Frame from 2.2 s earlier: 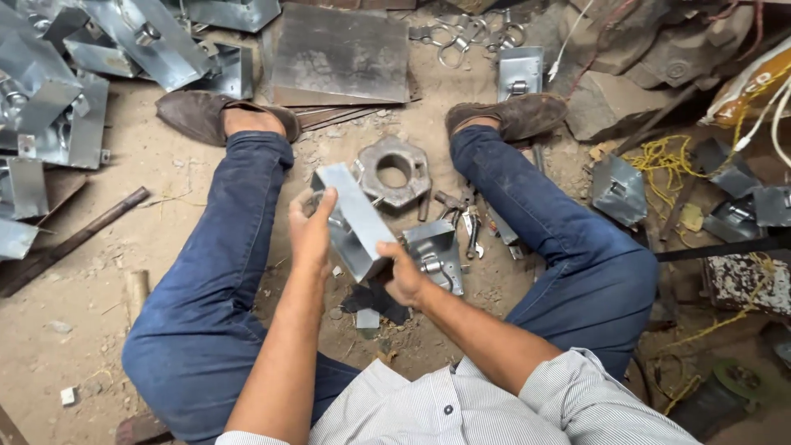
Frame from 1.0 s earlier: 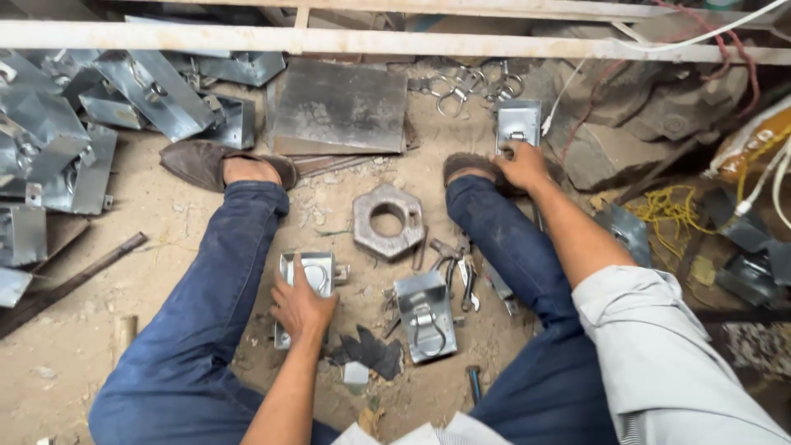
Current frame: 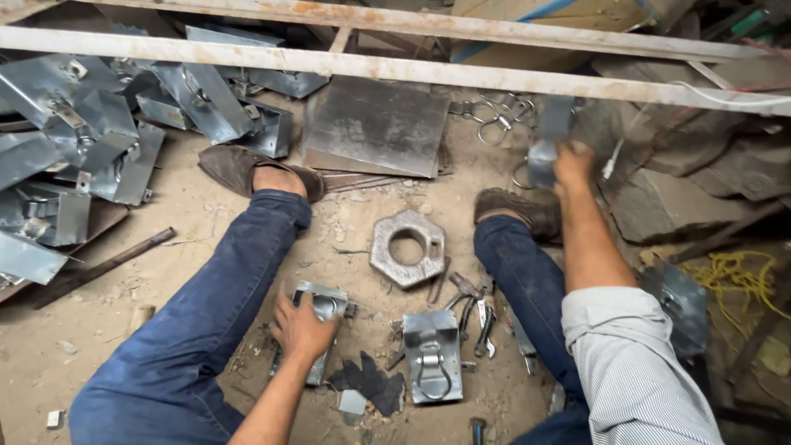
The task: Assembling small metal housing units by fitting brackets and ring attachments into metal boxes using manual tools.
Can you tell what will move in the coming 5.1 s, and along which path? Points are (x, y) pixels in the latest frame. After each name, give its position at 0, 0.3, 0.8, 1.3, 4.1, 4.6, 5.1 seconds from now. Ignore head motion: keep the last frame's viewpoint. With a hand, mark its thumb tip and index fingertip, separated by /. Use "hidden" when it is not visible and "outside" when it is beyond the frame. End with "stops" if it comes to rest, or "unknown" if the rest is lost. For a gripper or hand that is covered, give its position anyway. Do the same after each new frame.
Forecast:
metal housing box with ring: (311, 329) (310, 332) (321, 334) (309, 371) stops
metal housing box with ring: (552, 140) (508, 174) (364, 332) (321, 409) (360, 387) stops
left hand: (342, 317)/(309, 290) (333, 305)/(291, 291) (330, 296)/(312, 288) (355, 323)/(346, 303) (350, 338)/(346, 305) (349, 343)/(350, 315) (346, 348)/(348, 319)
right hand: (560, 143)/(556, 146) (523, 173)/(518, 172) (386, 342)/(382, 346) (344, 392)/(351, 349) outside outside (751, 305)/(789, 313)

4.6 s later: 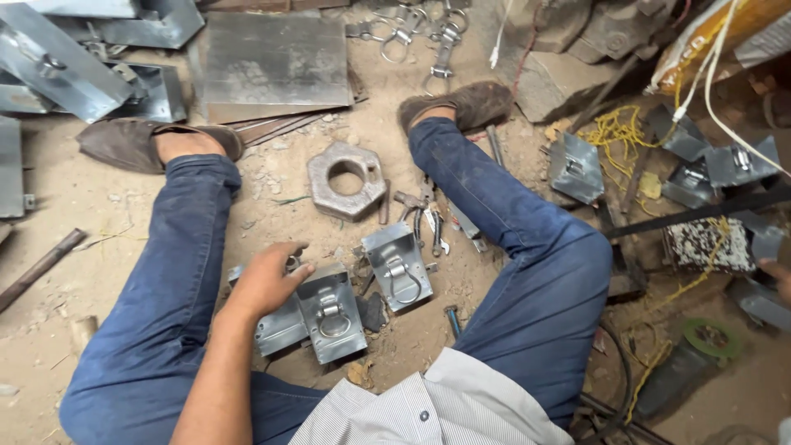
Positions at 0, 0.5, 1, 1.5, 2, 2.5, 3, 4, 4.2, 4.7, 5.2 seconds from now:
metal housing box with ring: (397, 266) (397, 266) (397, 266) (397, 266) (397, 266) (397, 266) (415, 241) (560, 159) (557, 127) stops
metal housing box with ring: (463, 221) (463, 221) (463, 221) (463, 221) (463, 221) (463, 221) (463, 221) (463, 221) (517, 195) (513, 186) (527, 168)
left hand: (310, 268)/(303, 245) (309, 273)/(302, 249) (310, 271)/(301, 248) (308, 278)/(301, 257) (294, 273)/(287, 256) (295, 278)/(283, 247) (326, 291)/(304, 249) (310, 287)/(308, 265) (309, 287)/(307, 260) stops
right hand: (736, 198)/(769, 201) (621, 130)/(645, 131) (705, 234)/(715, 228) unknown

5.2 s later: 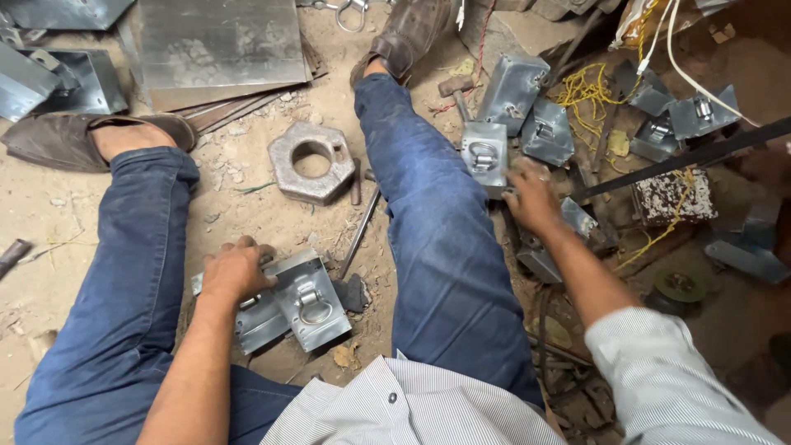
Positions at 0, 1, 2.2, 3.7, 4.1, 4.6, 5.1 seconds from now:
metal housing box with ring: (573, 222) (551, 228) (509, 156) (509, 156) hidden hidden hidden
right hand: (502, 197)/(504, 171) (535, 245)/(577, 231) (502, 196)/(483, 169) (344, 295)/(334, 271) (340, 296)/(330, 275) stops

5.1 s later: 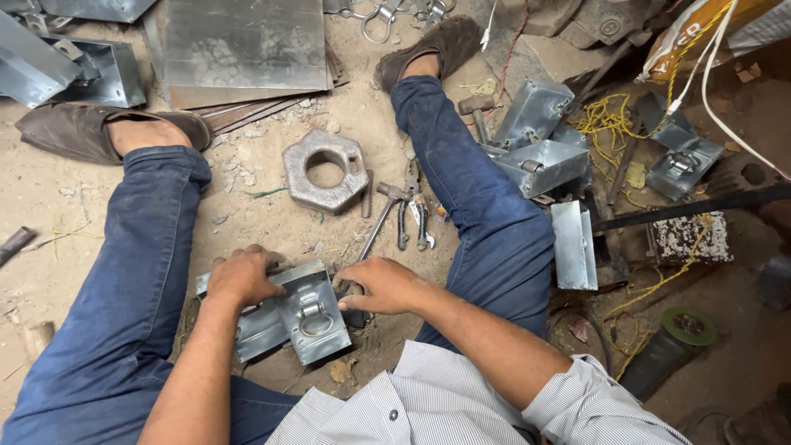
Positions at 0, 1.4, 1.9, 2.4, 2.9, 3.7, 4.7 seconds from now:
metal housing box with ring: (256, 323) (263, 306) (285, 288) (280, 295) (273, 297) (280, 295) (279, 225)
metal housing box with ring: (311, 311) (325, 280) (524, 170) (599, 210) (573, 219) (587, 226) (587, 226)
ball-peen hammer with steel handle: (378, 226) (378, 226) (378, 226) (378, 226) (378, 226) (373, 236) (387, 207)
left hand: (282, 296)/(280, 261) (274, 274)/(277, 246) (288, 249)/(271, 243) (291, 254)/(274, 251) (269, 273)/(248, 235) (252, 265)/(249, 250) (239, 215)/(228, 184)
right hand: (343, 309)/(336, 285) (334, 277)/(363, 224) (550, 168)/(543, 170) (618, 200)/(636, 193) (593, 183)/(603, 168) (363, 233)/(388, 235) (376, 228)/(390, 206)

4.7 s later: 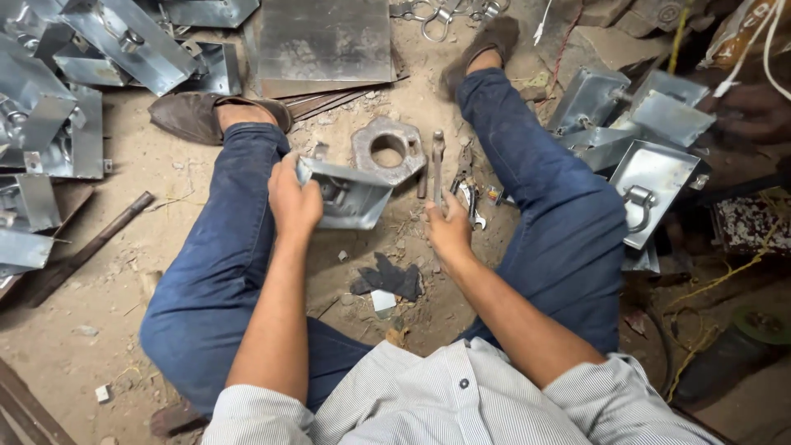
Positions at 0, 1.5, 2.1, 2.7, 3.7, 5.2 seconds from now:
metal housing box with ring: (341, 195) (365, 147) (378, 147) (378, 160) (372, 160) (362, 167)
ball-peen hammer with steel handle: (438, 183) (453, 199) (465, 199) (486, 176) (467, 185) (421, 204)
left hand: (309, 182)/(302, 154) (355, 173)/(325, 196) (392, 200)/(378, 183) (386, 165)/(377, 155) (346, 216)/(345, 180) (365, 156)/(371, 158)
right hand: (427, 205)/(440, 186) (444, 203)/(444, 214) (459, 200)/(458, 210) (468, 187)/(469, 194) (451, 195)/(453, 205) (423, 205)/(413, 215)

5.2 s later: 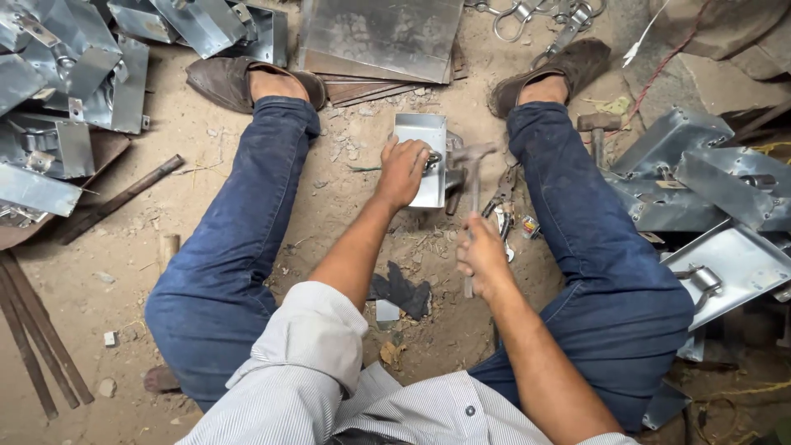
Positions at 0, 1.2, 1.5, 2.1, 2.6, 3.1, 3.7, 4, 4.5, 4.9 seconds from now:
ball-peen hammer with steel handle: (472, 214) (476, 217) (480, 210) (545, 176) (573, 163) (542, 198) (513, 209) (514, 204) (513, 207) (510, 211)
left hand: (424, 150)/(428, 153) (421, 156)/(425, 157) (432, 215)/(432, 192) (384, 163)/(412, 160) (369, 165)/(401, 162) (353, 172)/(388, 164) (370, 166)/(398, 158) (442, 218)/(434, 184) (423, 193)/(423, 185) (436, 197)/(429, 183)
right hand: (473, 215)/(461, 223) (467, 209)/(467, 217) (473, 201)/(468, 207) (554, 181)/(529, 194) (583, 179)/(560, 192) (552, 190)/(534, 209) (508, 203)/(505, 221) (510, 201)/(505, 217) (511, 202)/(503, 217) (499, 207)/(503, 224)

